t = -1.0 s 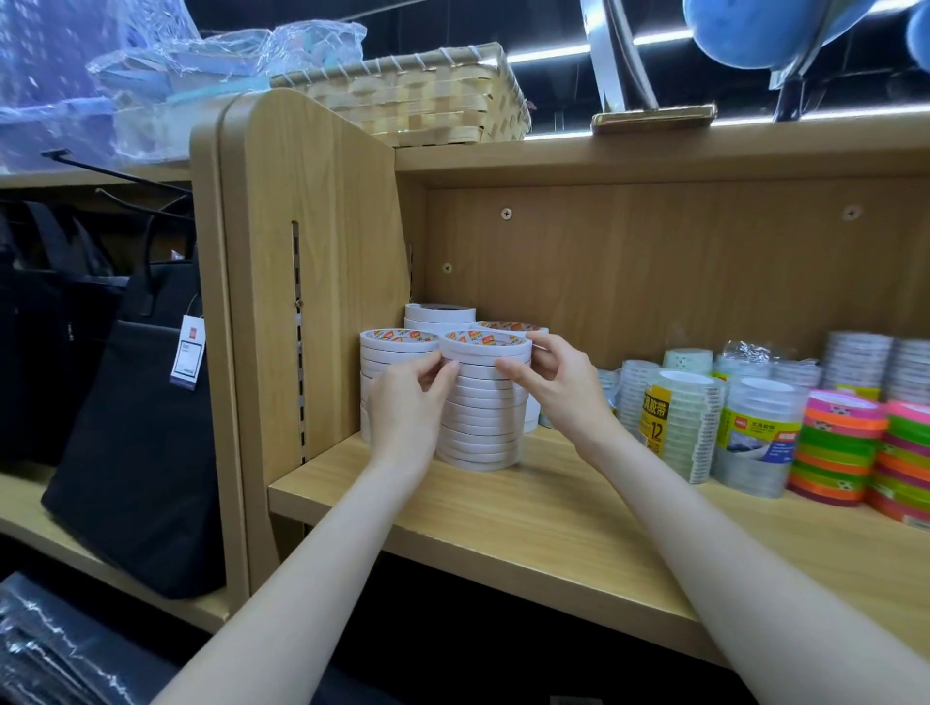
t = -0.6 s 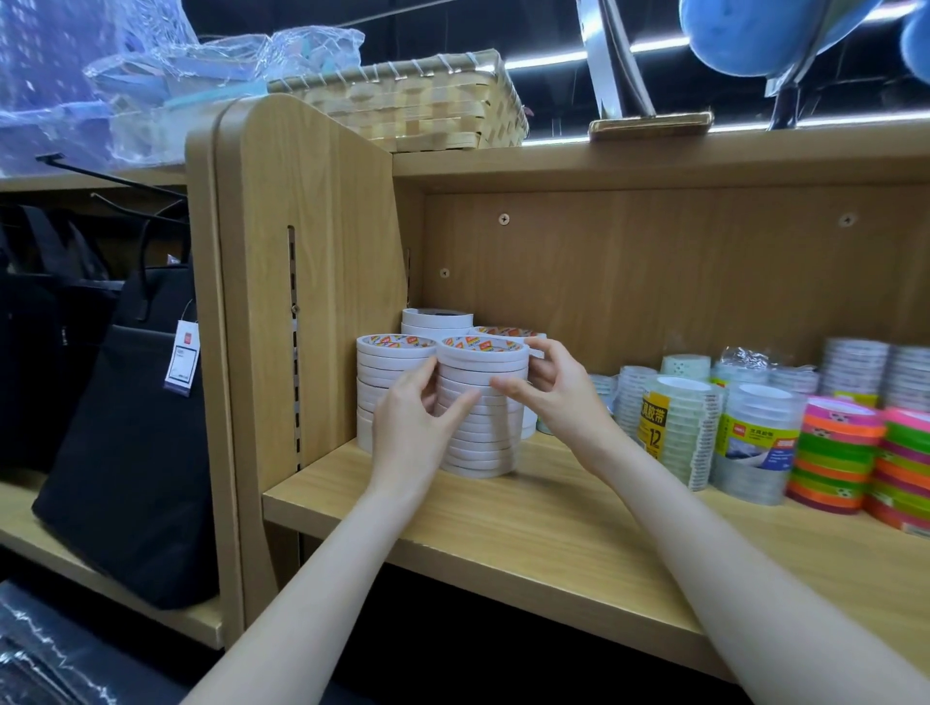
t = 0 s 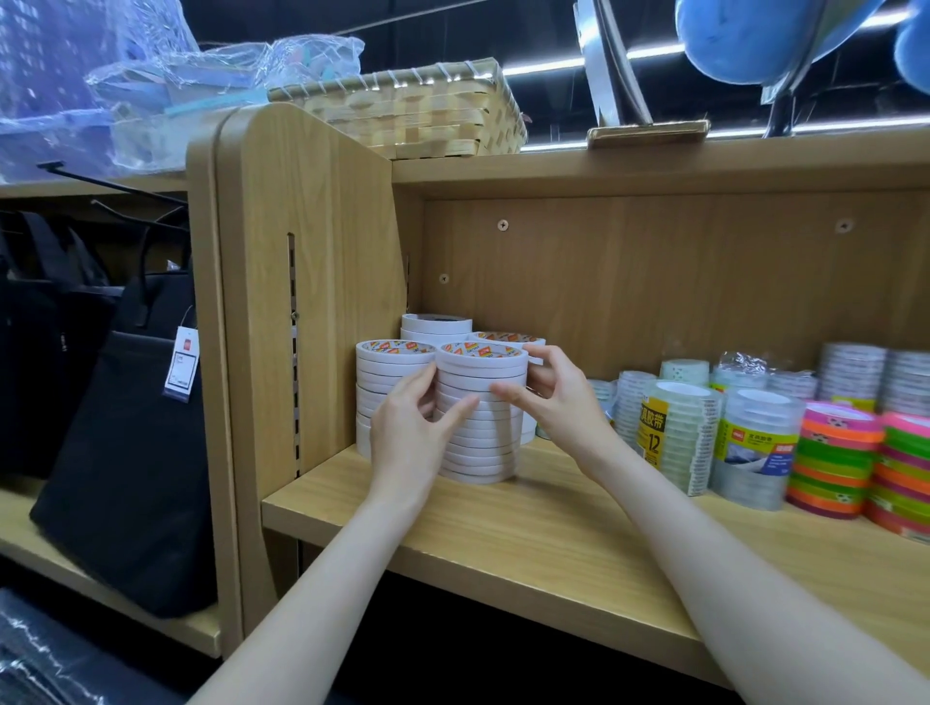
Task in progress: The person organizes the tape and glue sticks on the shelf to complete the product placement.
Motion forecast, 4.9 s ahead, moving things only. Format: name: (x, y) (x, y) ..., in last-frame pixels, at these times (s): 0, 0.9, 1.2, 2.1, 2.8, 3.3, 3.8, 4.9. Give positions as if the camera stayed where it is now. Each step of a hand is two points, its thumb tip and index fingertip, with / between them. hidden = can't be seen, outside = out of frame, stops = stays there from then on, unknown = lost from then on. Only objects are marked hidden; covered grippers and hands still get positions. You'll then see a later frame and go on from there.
white tape roll: (395, 350) (395, 350) (395, 350) (401, 351) (397, 333) (368, 275) (415, 301) (406, 338)
white tape roll: (481, 355) (483, 355) (481, 354) (488, 336) (479, 302) (407, 308) (499, 351) (486, 346)
white tape roll: (481, 369) (489, 367) (488, 366) (482, 342) (467, 316) (405, 339) (399, 357) (399, 357)
left hand: (479, 395)/(450, 355) (467, 383)/(435, 345) (411, 400)/(388, 355) (391, 352)/(401, 344) (389, 323)/(398, 328) (356, 294)/(359, 283) (409, 321)/(410, 320) (403, 337)/(420, 331)
right hand: (490, 385)/(511, 351) (499, 359)/(505, 346) (495, 366)/(509, 343) (507, 353)/(490, 344) (502, 327)/(491, 313) (409, 333)/(408, 319) (521, 382)/(510, 367) (499, 355)/(492, 350)

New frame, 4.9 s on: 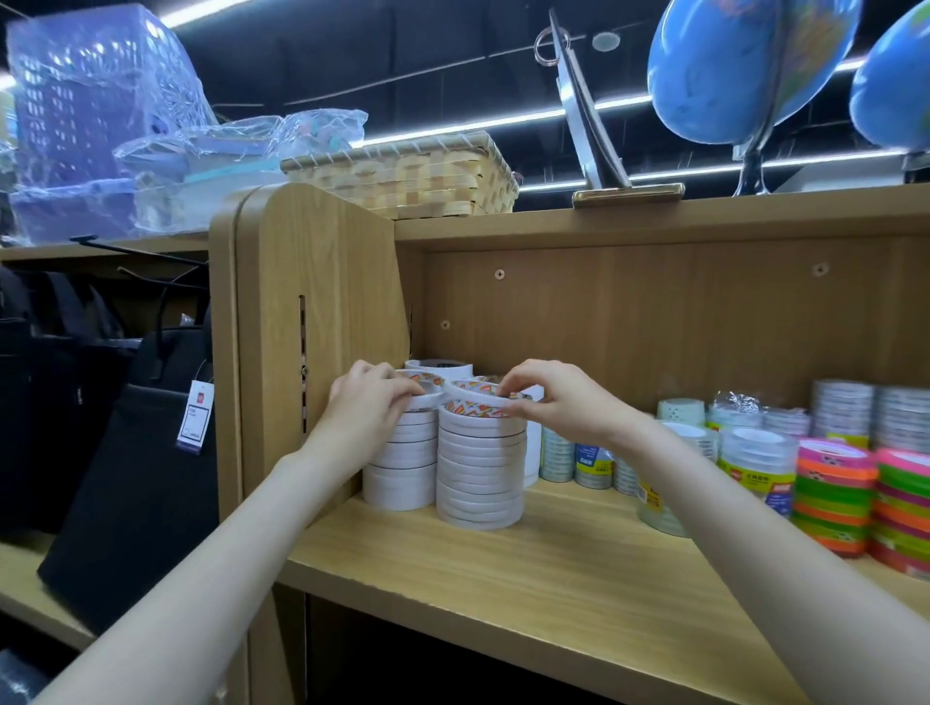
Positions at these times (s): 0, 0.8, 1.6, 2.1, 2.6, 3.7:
left hand: (407, 386)/(423, 379) (389, 415)/(381, 386) (441, 456)/(442, 391) (458, 449)/(451, 421) (465, 437)/(462, 442) (412, 491)/(375, 442)
right hand: (499, 402)/(492, 397) (493, 406)/(493, 402) (493, 414)/(501, 396) (488, 421)/(498, 390) (479, 438)/(503, 387) (458, 498)/(513, 433)

